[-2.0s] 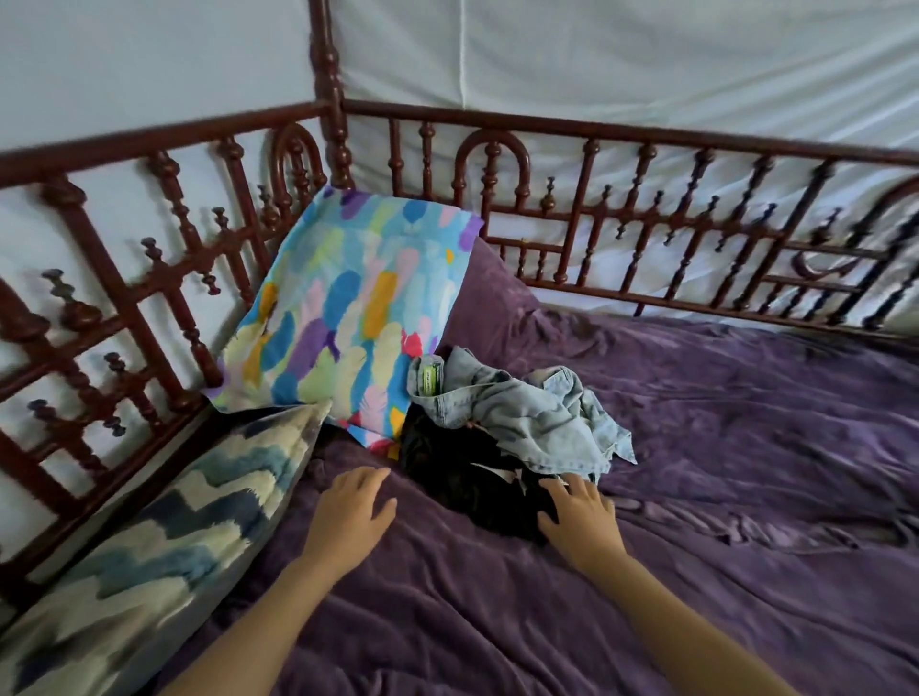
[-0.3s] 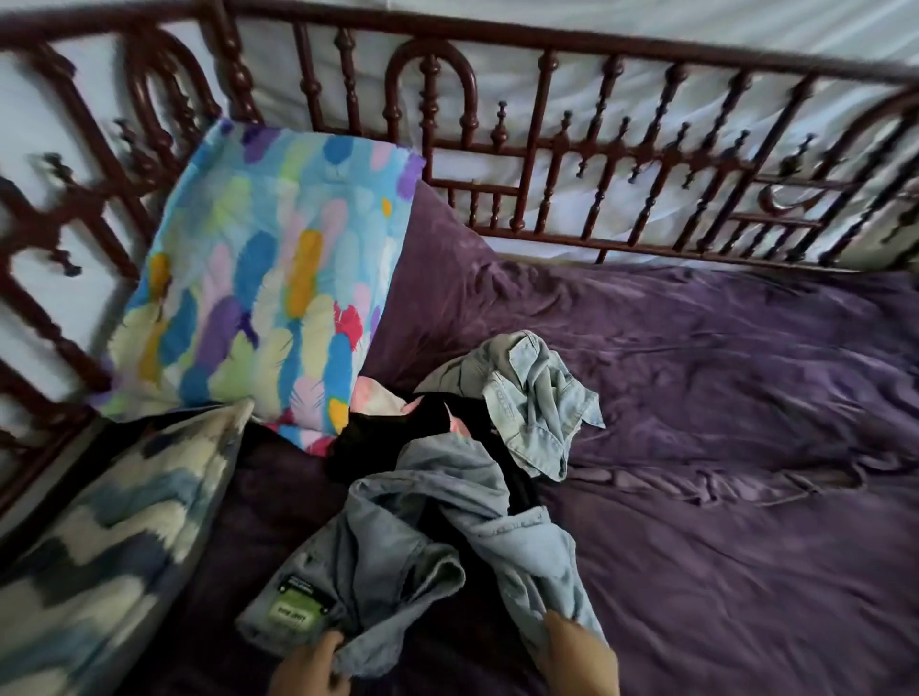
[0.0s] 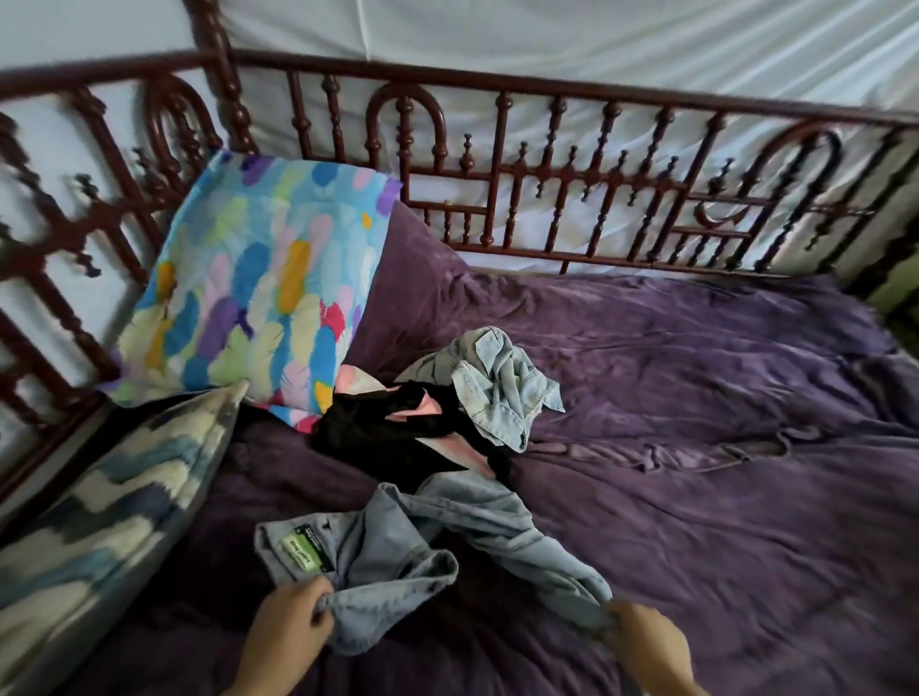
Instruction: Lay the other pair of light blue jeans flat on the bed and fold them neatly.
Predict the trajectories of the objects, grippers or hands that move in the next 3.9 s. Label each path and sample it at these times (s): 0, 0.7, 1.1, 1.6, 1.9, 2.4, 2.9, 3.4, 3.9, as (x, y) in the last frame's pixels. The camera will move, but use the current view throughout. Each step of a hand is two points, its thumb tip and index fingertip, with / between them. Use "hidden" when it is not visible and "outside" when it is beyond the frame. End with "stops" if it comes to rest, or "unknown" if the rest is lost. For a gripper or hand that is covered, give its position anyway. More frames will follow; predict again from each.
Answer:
light blue jeans with green tag: (424, 538) outside outside outside outside outside (441, 634) (433, 656) (456, 677)
left hand: (323, 629)/(326, 606) (601, 597)/(626, 609) (612, 634)/(655, 648) (413, 617)/(398, 632) outside outside (77, 648)/(108, 609) (397, 672)/(392, 636) outside
right hand: (592, 600)/(589, 573) (888, 626)/(859, 561) (693, 587)/(695, 483) (575, 626)/(557, 619) outside outside (357, 666)/(362, 661) outside/(490, 660) outside

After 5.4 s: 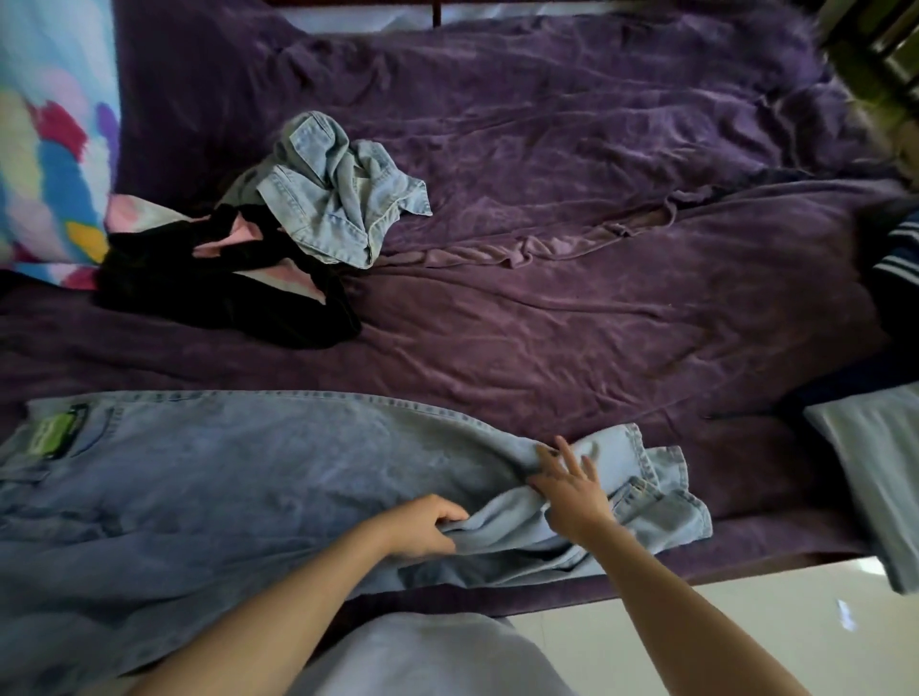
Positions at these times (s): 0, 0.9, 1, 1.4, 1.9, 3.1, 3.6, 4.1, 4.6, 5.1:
light blue jeans with green tag: (323, 495) (358, 497) (358, 499) (349, 454) (361, 421) (329, 492) (333, 493) (347, 504) (345, 497) (294, 483)
left hand: (454, 543)/(462, 547) (385, 416)/(388, 388) (377, 407)/(384, 393) (358, 342)/(364, 343) (330, 310)/(327, 295) (419, 611)/(410, 614) (403, 558)/(413, 545) (332, 506)/(338, 480) (284, 483)/(277, 463) (38, 451)/(18, 441)
right hand: (551, 499)/(527, 469) (602, 470)/(587, 458) (606, 466)/(595, 464) (625, 394)/(647, 392) (599, 314)/(614, 293) (736, 623)/(714, 597) (658, 557)/(649, 537) (603, 474)/(591, 458) (556, 438)/(549, 409) (296, 461)/(299, 426)

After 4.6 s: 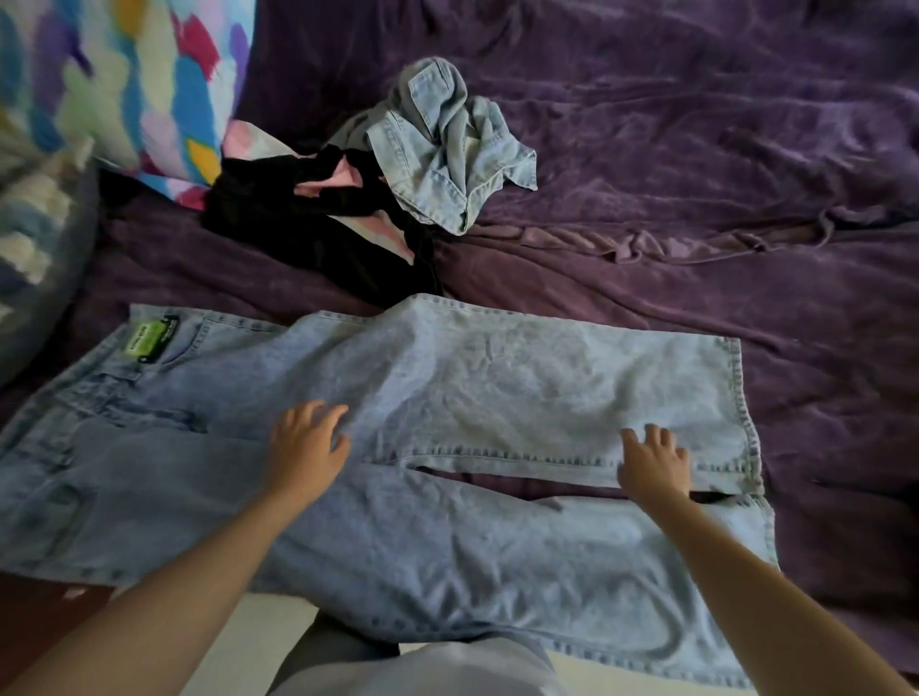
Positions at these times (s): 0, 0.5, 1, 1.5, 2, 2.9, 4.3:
light blue jeans with green tag: (395, 466) (364, 444) (345, 452) (345, 438) (348, 436) (356, 436) (355, 391)
left hand: (340, 437)/(336, 415) (133, 352)/(118, 340) (145, 297)/(139, 299) (146, 323)/(116, 292) (67, 437)/(31, 397) outside (187, 348)/(177, 319)
right hand: (628, 462)/(625, 427) (354, 419)/(363, 383) (320, 422)/(342, 390) (304, 442)/(333, 408) (292, 488)/(324, 442) (327, 675)/(311, 581) (461, 457)/(495, 411)

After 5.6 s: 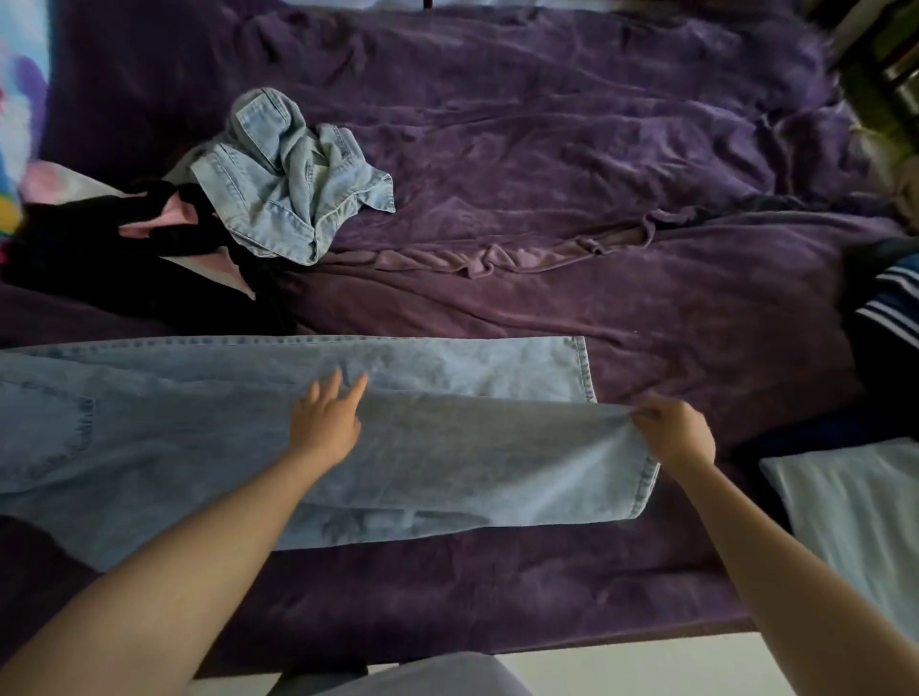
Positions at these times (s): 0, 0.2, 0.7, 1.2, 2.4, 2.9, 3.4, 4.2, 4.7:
light blue jeans with green tag: (294, 445) (298, 441) (315, 431) (323, 422) (312, 445) (309, 442) (251, 437) (261, 431) (220, 433)
left hand: (354, 410)/(360, 366) (343, 394)/(345, 358) (344, 370)/(342, 369) (325, 339)/(313, 322) (336, 491)/(341, 485) (132, 406)/(142, 386) (102, 342)/(103, 351) outside outside
right hand: (637, 412)/(633, 412) (627, 376)/(623, 374) (615, 371)/(614, 369) (574, 335)/(596, 320) (543, 422)/(568, 386) (315, 391)/(324, 353) (306, 388)/(321, 349) (184, 504)/(216, 450) (192, 590)/(174, 551)

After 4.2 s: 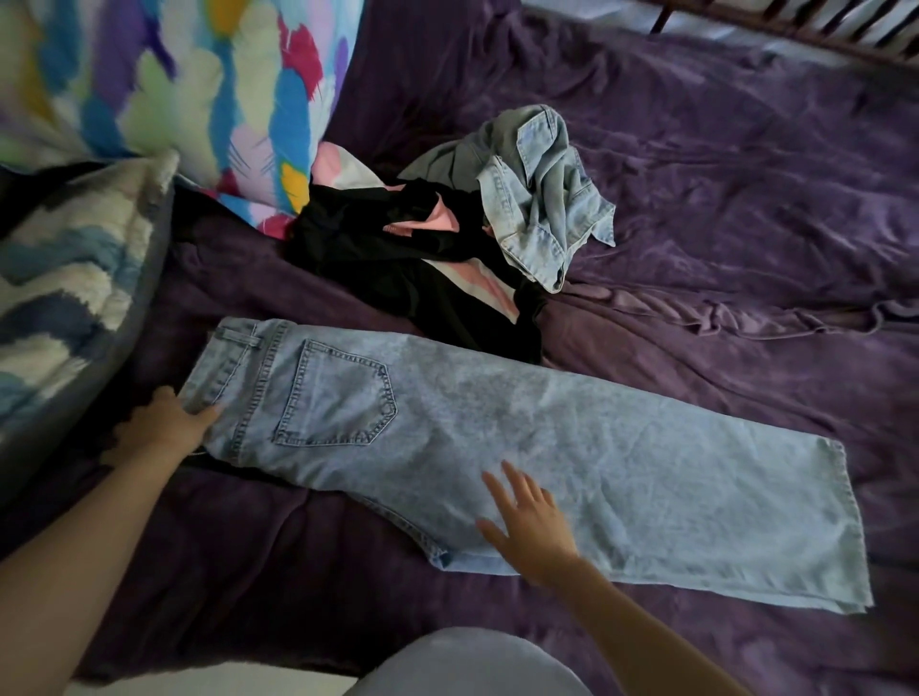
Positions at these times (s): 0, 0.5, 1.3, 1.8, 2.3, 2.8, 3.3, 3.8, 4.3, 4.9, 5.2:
light blue jeans with green tag: (495, 452) (490, 457) (513, 469) (561, 481) (588, 487) (600, 504) (506, 476) (411, 453) (390, 432) (393, 437) (399, 432)
left hand: (219, 409)/(172, 408) (246, 421)/(207, 410) (442, 493)/(419, 440) (532, 595)/(517, 538) (580, 586)/(553, 532) (498, 571)/(468, 519) (438, 472)/(447, 474) (297, 466)/(295, 441) (226, 440)/(209, 424) (219, 454)/(192, 415) (340, 520)/(347, 464)
right hand: (468, 525)/(481, 471) (468, 610)/(451, 568) (684, 585)/(702, 568) (824, 601)/(813, 608) (846, 585)/(826, 584) (882, 542)/(876, 546) (573, 426)/(592, 460) (299, 537)/(307, 512) (483, 529)/(476, 551) (547, 550)/(554, 548) (531, 538)/(539, 547)

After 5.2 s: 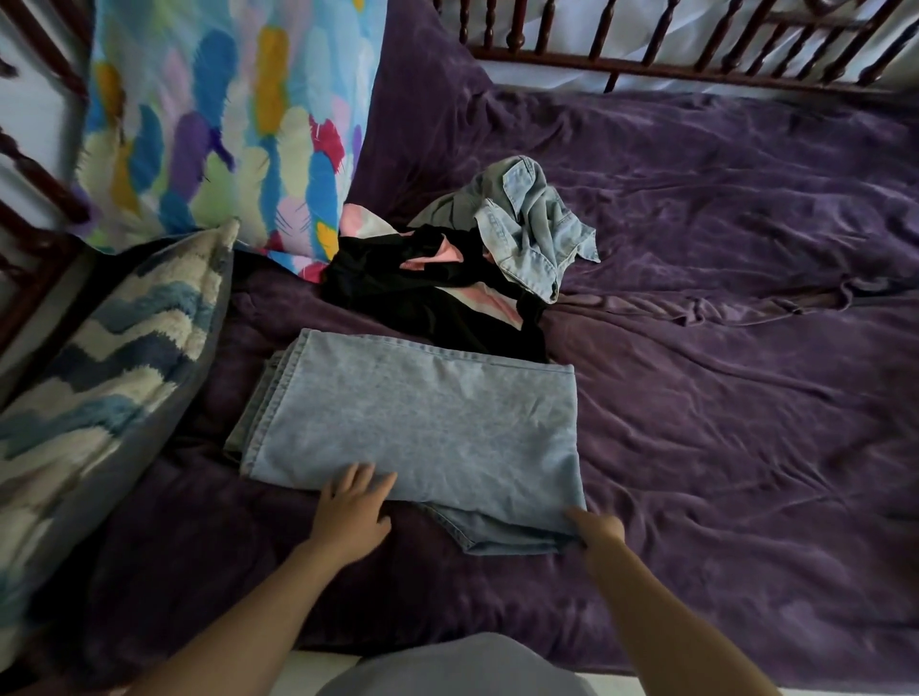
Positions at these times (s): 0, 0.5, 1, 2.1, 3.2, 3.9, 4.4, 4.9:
light blue jeans with green tag: (431, 431) (434, 438) (361, 410) (357, 419) (416, 384) outside outside outside
left hand: (388, 509)/(389, 461) (401, 517)/(408, 479) (276, 345)/(318, 376) (270, 436)/(252, 430) (374, 443)/(377, 389) outside outside outside
right hand: (560, 515)/(568, 523) (593, 487)/(599, 495) (268, 469)/(288, 428) (395, 509)/(396, 477) (488, 432)/(461, 395) outside outside outside

